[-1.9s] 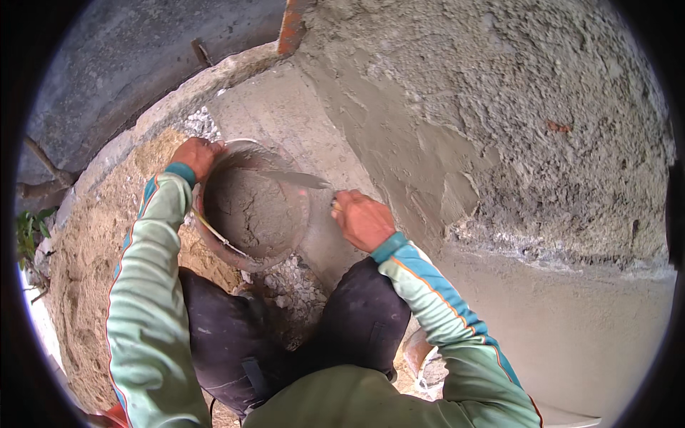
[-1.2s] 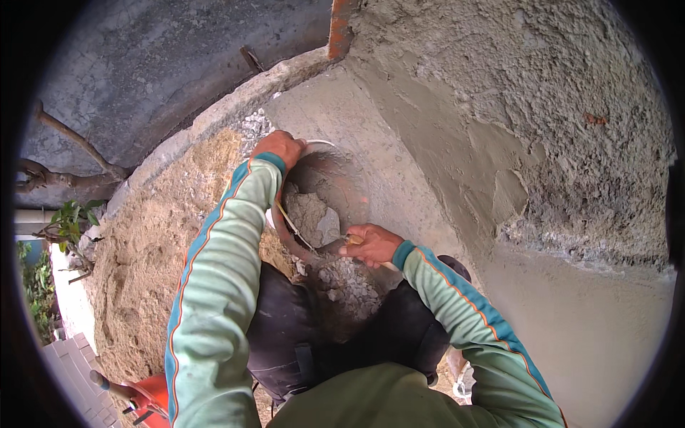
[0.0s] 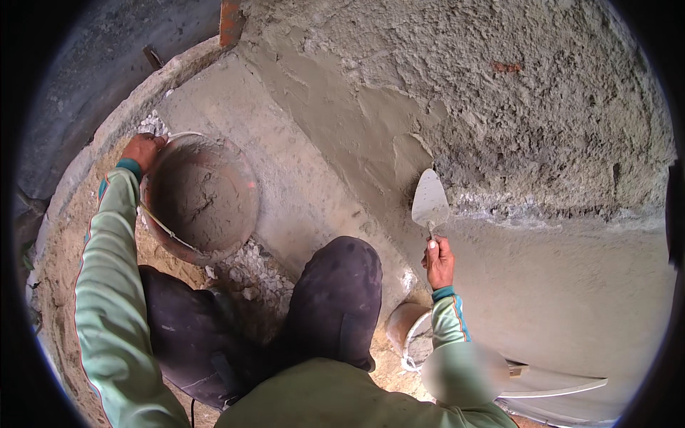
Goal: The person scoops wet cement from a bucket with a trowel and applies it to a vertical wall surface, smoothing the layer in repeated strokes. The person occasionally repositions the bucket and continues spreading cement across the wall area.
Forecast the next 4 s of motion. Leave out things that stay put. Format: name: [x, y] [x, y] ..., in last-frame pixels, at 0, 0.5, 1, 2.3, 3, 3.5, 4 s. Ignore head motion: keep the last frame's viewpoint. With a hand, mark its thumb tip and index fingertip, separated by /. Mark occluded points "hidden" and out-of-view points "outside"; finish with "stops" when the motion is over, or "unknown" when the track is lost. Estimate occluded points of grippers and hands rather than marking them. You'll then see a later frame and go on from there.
pointed steel trowel with wooden handle: [430, 209] [419, 241] [472, 222] [216, 225] [544, 266] [527, 246] [461, 212]
cement-coated red bucket with yellow handle: [200, 198] [202, 199] [202, 198] [188, 204] stops
left hand: [166, 137]/[159, 146] [165, 141]/[160, 147] [163, 143]/[161, 145] [137, 134]/[113, 122] outside outside outside
right hand: [434, 245]/[431, 244] [424, 268]/[431, 266] [468, 260]/[469, 255] [245, 240]/[252, 243] [556, 286]/[553, 291] [541, 286]/[536, 287] [466, 249]/[470, 250]

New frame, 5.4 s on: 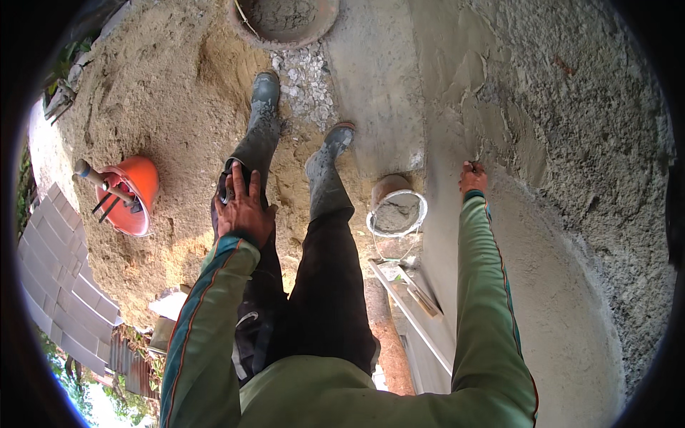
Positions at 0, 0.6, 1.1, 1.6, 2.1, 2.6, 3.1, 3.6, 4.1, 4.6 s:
pointed steel trowel with wooden handle: [472, 141] [499, 175] [528, 239] [481, 179] [495, 161] [458, 149] [385, 113] [422, 114] [359, 140] [550, 148]
left hand: [272, 208]/[252, 172] [271, 203]/[252, 165] [270, 201]/[251, 164] [274, 203]/[255, 165] [274, 207]/[256, 170] [272, 212]/[255, 174] [260, 216]/[247, 173] [265, 200]/[242, 162] [261, 212]/[249, 170] [266, 205]/[247, 168]
right hand: [465, 165]/[465, 166] [484, 201]/[487, 199] [510, 263]/[507, 262] [472, 197]/[472, 203] [481, 190]/[478, 190] [453, 167]/[453, 171] [387, 132]/[388, 133] [415, 126]/[417, 127] [371, 175]/[376, 169] [526, 187]/[523, 181]

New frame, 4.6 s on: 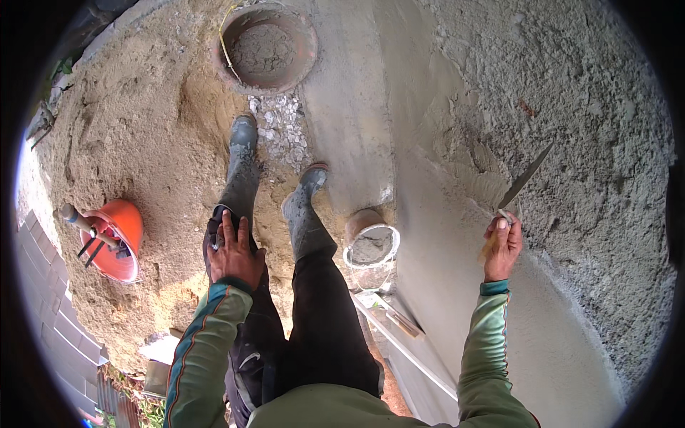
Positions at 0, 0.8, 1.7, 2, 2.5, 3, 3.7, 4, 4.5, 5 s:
pointed steel trowel with wooden handle: [516, 188] [461, 172] [435, 187] [457, 195] [499, 243] [483, 226] [293, 60] [263, 60] [308, 50] [278, 91]
cement-coated red bucket with yellow handle: [265, 48] [265, 48] [265, 48] [265, 48] [265, 48] [265, 48] [274, 49] [255, 60] [272, 64] [268, 58]
right hand: [496, 224]/[492, 218] [453, 196]/[456, 196] [432, 203]/[432, 205] [440, 220]/[444, 219] [482, 272]/[482, 268] [467, 250]/[464, 248] [300, 68]/[308, 69] [264, 69]/[267, 82] [324, 59]/[332, 60] [293, 110]/[302, 109]

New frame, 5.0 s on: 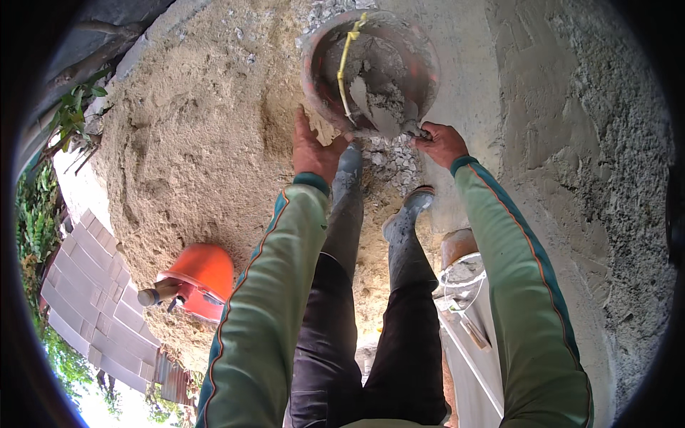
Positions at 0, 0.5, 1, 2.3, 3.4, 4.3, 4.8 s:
pointed steel trowel with wooden handle: [391, 112] [412, 283] [597, 395] [583, 344] [589, 357] [591, 283] [595, 347]
left hand: [344, 137]/[303, 107] [286, 324]/[274, 309] [308, 314]/[293, 300] [319, 338]/[309, 323] [330, 338]/[322, 325] [324, 357]/[317, 350] [323, 331]/[311, 312]
right hand: [413, 141]/[420, 137] [436, 324]/[444, 299] [580, 413]/[575, 414] [556, 361]/[554, 358] [562, 365]/[558, 364] [572, 301]/[570, 305] [572, 363]/[569, 364]

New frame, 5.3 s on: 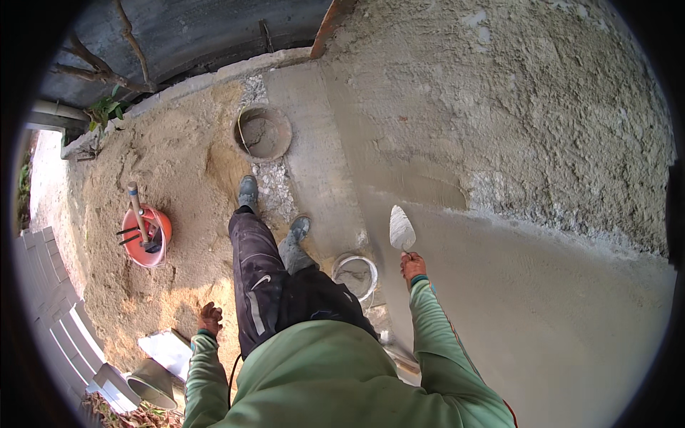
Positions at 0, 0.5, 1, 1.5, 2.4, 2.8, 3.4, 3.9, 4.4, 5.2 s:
pointed steel trowel with wooden handle: [402, 234] [443, 223] [407, 222] [505, 220] [485, 236] [328, 170] [269, 133] [272, 185] [269, 207] [310, 180]
cement-coated red bucket with yellow handle: [262, 133] [262, 133] [262, 133] [262, 133] [262, 133] [262, 133] [264, 134] [274, 163] [242, 188] [185, 243]
left hand: [218, 310]/[213, 302] [217, 290]/[214, 284] [227, 284]/[225, 275] [220, 292]/[217, 286] [214, 254]/[205, 247] [242, 189]/[210, 182] [247, 143]/[250, 144] [247, 194]/[238, 164] [212, 243]/[203, 219] [191, 291]/[183, 279]
right hand: [402, 254]/[403, 259] [444, 251]/[438, 255] [411, 262]/[415, 261] [499, 255]/[494, 253] [451, 256]/[456, 255] [324, 198]/[328, 196] [273, 148]/[277, 147] [282, 191]/[287, 193] [303, 234]/[308, 227] [349, 201]/[356, 198]

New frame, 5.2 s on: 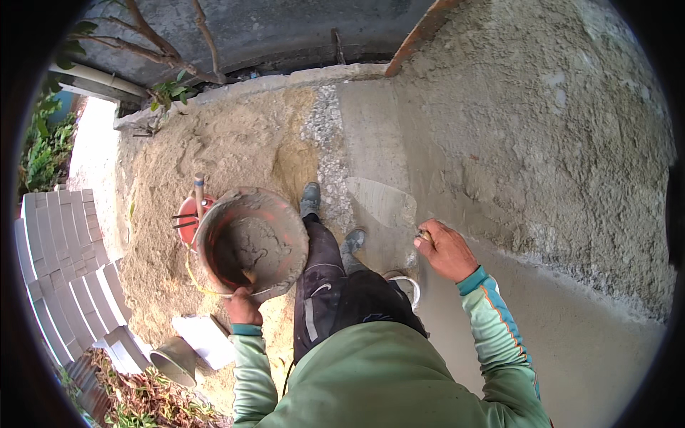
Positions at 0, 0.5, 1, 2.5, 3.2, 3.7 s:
pointed steel trowel with wooden handle: [392, 210] [337, 235] [329, 240] [474, 223] [462, 208] [452, 244]
cement-coated red bucket with yellow handle: [252, 244] [350, 218] [300, 219] [276, 234] [277, 239] [274, 241]
left hand: [248, 289]/[241, 277] [316, 270]/[311, 244] [278, 270]/[266, 250] [262, 287]/[254, 273] [262, 294]/[252, 277] [265, 297]/[247, 282]
right hand: [426, 235]/[431, 233] [366, 251]/[372, 245] [358, 264]/[364, 259] [467, 237]/[471, 237] [456, 230]/[457, 234] [454, 260]/[454, 262]

